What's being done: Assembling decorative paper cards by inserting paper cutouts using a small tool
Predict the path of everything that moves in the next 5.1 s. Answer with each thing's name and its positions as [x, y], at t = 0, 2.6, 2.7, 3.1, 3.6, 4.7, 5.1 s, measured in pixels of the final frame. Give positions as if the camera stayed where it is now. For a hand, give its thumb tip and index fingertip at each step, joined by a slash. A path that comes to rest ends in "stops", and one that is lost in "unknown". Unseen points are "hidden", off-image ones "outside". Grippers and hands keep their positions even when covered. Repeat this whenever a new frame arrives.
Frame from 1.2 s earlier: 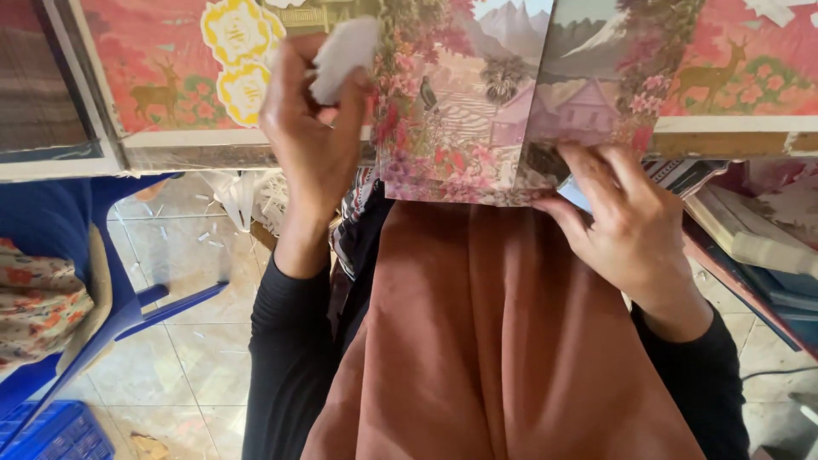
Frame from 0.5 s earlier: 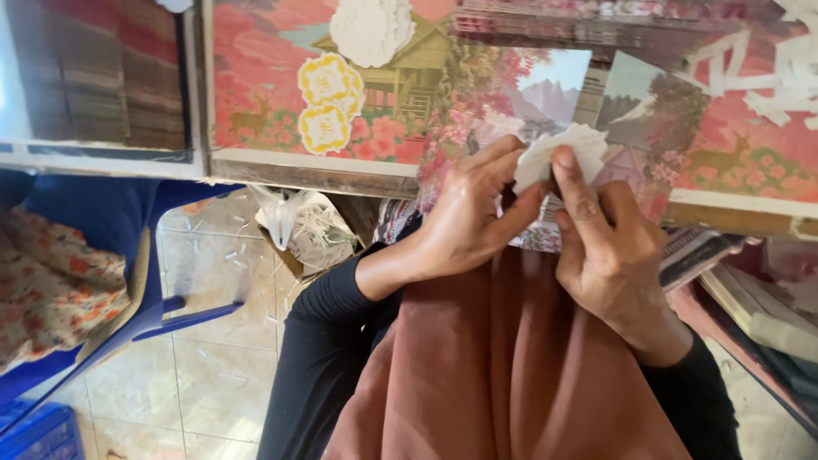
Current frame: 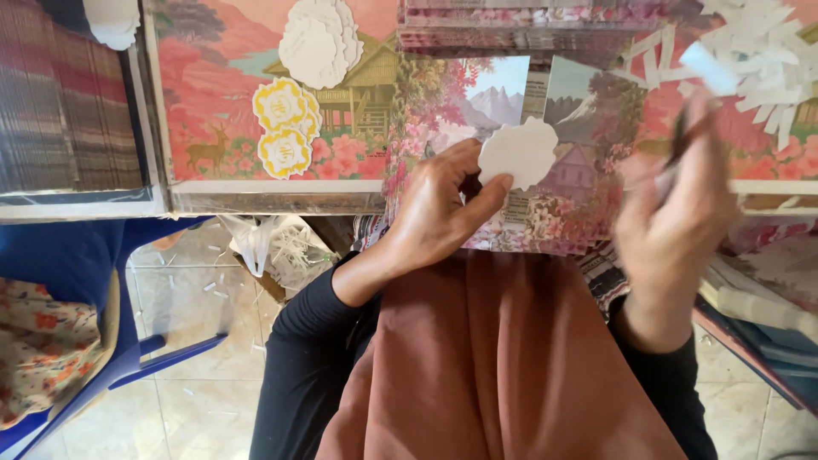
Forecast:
small knife with white handle: [674, 153] hidden hidden [574, 207] [573, 179] hidden hidden
floral gatefold card: hidden hidden [528, 52] [526, 143] stops
white and gold paper label: [518, 153] [539, 115] hidden hidden hidden hidden hidden
white and gold paper label: hidden [297, 112] [310, 112] [395, 110] [531, 160] [561, 168] [556, 158]
left hand: [508, 177]/[492, 190] [313, 134]/[295, 133] [294, 140]/[288, 131] [388, 118]/[381, 100] [534, 177]/[530, 156] [547, 185]/[539, 193] [548, 177]/[544, 177]

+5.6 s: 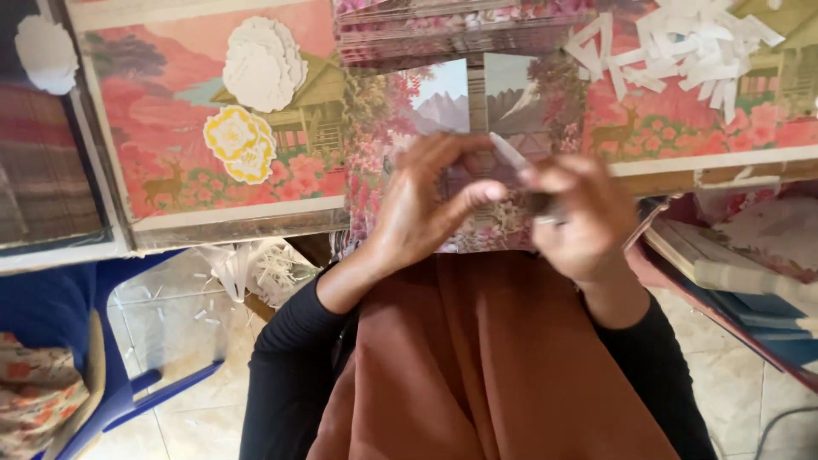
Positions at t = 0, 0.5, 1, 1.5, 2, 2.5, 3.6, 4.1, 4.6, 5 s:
small knife with white handle: [543, 207] [520, 133] [504, 126] [693, 78] [693, 78] [693, 78] [693, 78] [693, 78] [620, 97] [634, 65]
stack of floral cards with gold labels: [473, 236] [473, 236] [473, 236] [466, 164] [479, 206] [457, 163] outside hidden hidden hidden
floral gatefold card: [463, 147] [465, 151] [464, 151] [463, 151] [477, 207] hidden hidden hidden hidden hidden
white and gold paper label: [510, 153] [474, 145] [468, 149] [470, 146] [474, 212] hidden hidden hidden hidden hidden
left hand: [494, 188]/[482, 157] [455, 146]/[436, 156] [454, 152]/[428, 167] [405, 176]/[353, 118] [390, 211]/[340, 161] [390, 194]/[364, 165] [454, 163]/[441, 123] [456, 156]/[454, 126] outside [460, 19]/outside
right hand: [533, 175]/[544, 173] [484, 142]/[506, 134] [471, 144]/[502, 132] [562, 135]/[609, 113] [545, 241]/[584, 197] [529, 184]/[572, 127] outside outside [667, 105]/[644, 96] [639, 77]/[656, 75]

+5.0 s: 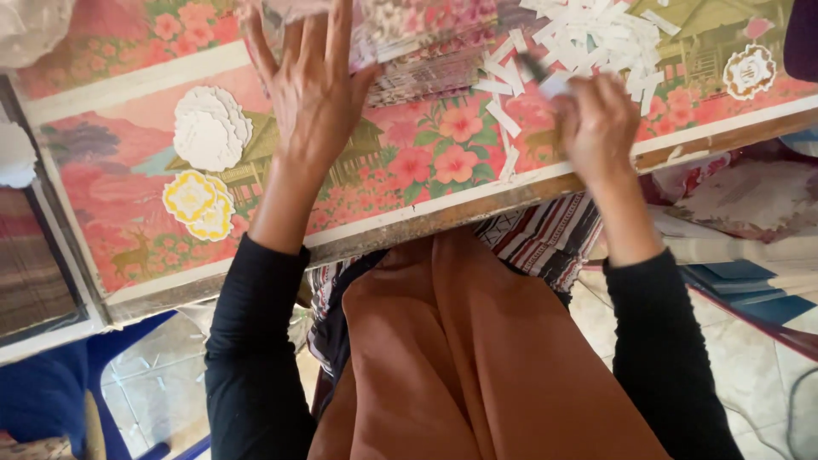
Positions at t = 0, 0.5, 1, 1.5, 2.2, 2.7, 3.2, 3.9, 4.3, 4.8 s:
small knife with white handle: [547, 79] [576, 68] [509, 89] [559, 94] [590, 124] [569, 138] [549, 141] [506, 147] [410, 200] [516, 131]
floral gatefold card: [377, 19] [374, 42] [393, 198] [391, 207] [397, 195] [400, 189] [407, 185] stops
white and gold paper label: hidden hidden hidden hidden hidden hidden [194, 195] [285, 183] [391, 176] [419, 181]
left hand: [378, 66]/outside [362, 106]/[367, 104] [394, 265]/[393, 250] [404, 266]/[392, 234] [411, 260]/[401, 219] [418, 253]/[406, 214] [229, 194]/[167, 179] [274, 193]/[274, 198] [383, 189]/[398, 195] [397, 198]/[410, 211]
right hand: [551, 89]/[566, 86] [589, 73]/[585, 77] [534, 77]/[527, 76] [579, 98]/[576, 86] [606, 118]/[601, 118] [605, 135]/[588, 123] unknown

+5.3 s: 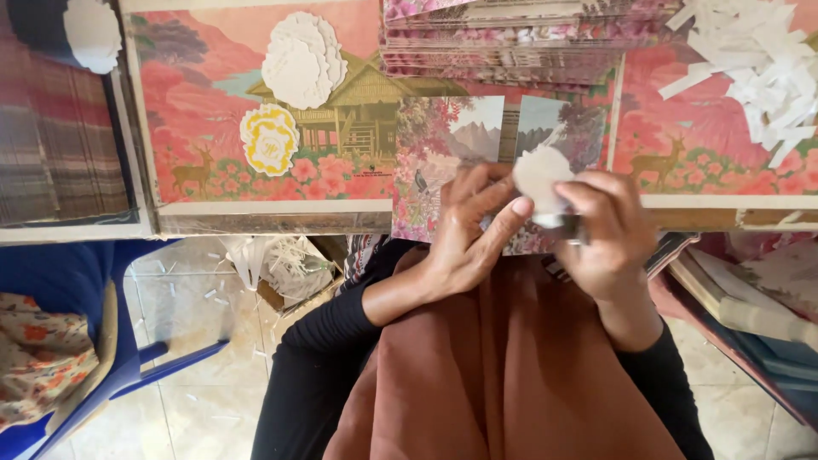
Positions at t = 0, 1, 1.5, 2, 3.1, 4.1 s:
small knife with white handle: [569, 227] [525, 159] [518, 155] hidden [511, 234] hidden
white and gold paper label: [544, 181] [495, 172] [495, 170] [497, 175] hidden hidden
white and gold paper label: hidden hidden hidden hidden [280, 143] [512, 165]
left hand: [518, 200]/[526, 189] [483, 169]/[462, 174] [484, 169]/[465, 169] [477, 185]/[493, 167] [263, 168]/[255, 159] [501, 180]/[510, 193]
right hand: [542, 197]/[562, 185] [497, 171]/[533, 152] [509, 160]/[534, 140] unknown

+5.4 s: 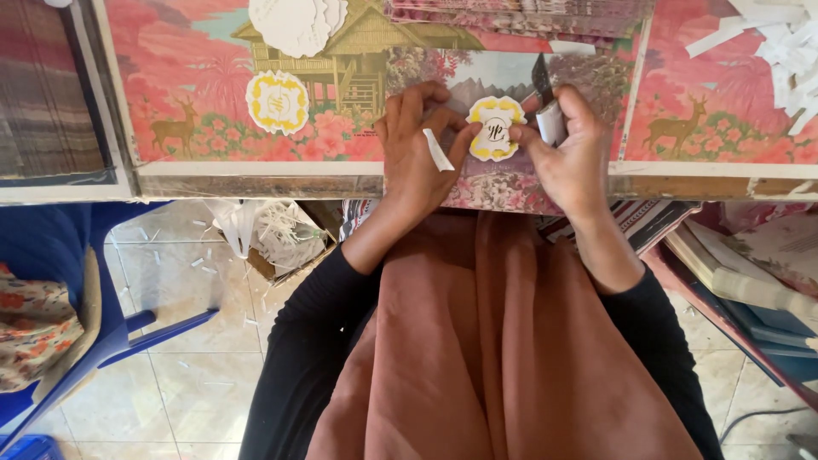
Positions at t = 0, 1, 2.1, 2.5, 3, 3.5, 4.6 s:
small knife with white handle: [547, 107] outside [525, 210] [542, 208] [549, 210] [553, 207] [683, 129]
floral gatefold card: hidden outside [500, 122] [497, 127] [497, 128] [502, 121] [508, 136]
white and gold paper label: [277, 102] [277, 102] [296, 145] [310, 134] [323, 128] [294, 73] [512, 113]
white and gold paper label: hidden hidden hidden [309, 140] [333, 139] [338, 88] [338, 88]
left hand: [479, 127]/[460, 128] [478, 132]/[447, 134] [301, 157]/[292, 138] [308, 126]/[300, 130] [310, 146]/[322, 104] [284, 90]/[278, 80] [491, 139]/[507, 135]
right hand: [508, 125]/[530, 104] outside [522, 210]/[523, 188] [513, 230]/[520, 181] [520, 230]/[518, 181] [524, 228]/[520, 178] [623, 130]/[681, 79]

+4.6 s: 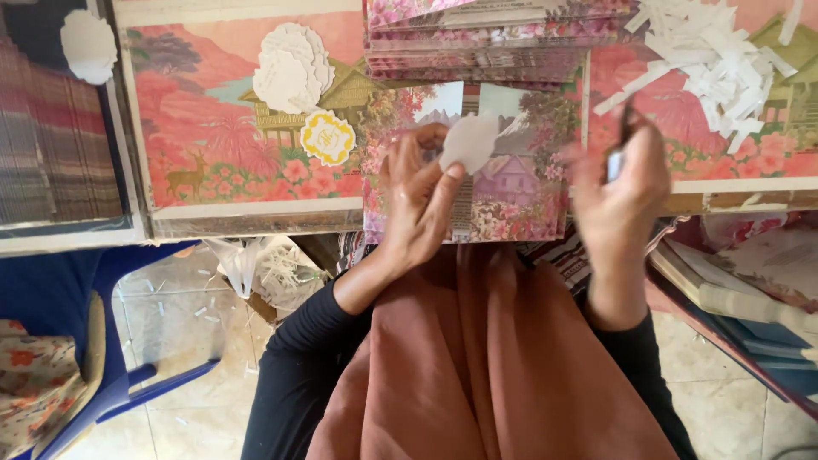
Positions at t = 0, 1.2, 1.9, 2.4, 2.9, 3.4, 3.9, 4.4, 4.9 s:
small knife with white handle: [619, 148] [494, 153] [505, 181] [514, 202] [510, 231] [506, 180] [516, 179] [511, 220] [525, 173]
floral gatefold card: [468, 162] [470, 160] [467, 165] [439, 221] hidden hidden hidden hidden hidden
floral gatefold card: hidden hidden hidden [490, 110] [469, 181] [471, 179] stops
white and gold paper label: [469, 143] [463, 165] [463, 166] hidden hidden hidden hidden hidden hidden
white and gold paper label: [327, 137] [327, 137] [327, 137] [330, 135] [314, 179] [491, 181] [504, 171] [512, 177] [467, 180]
left hand: [452, 165]/[469, 162] [452, 164]/[431, 174] [451, 168]/[433, 149] [370, 166]/[338, 132] [304, 195]/[308, 183] [485, 207]/[480, 200] [485, 192]/[481, 187] [488, 191]/[481, 193] [432, 179]/[433, 177]
right hand: [569, 152]/[611, 109] [469, 166]/[495, 145] unknown

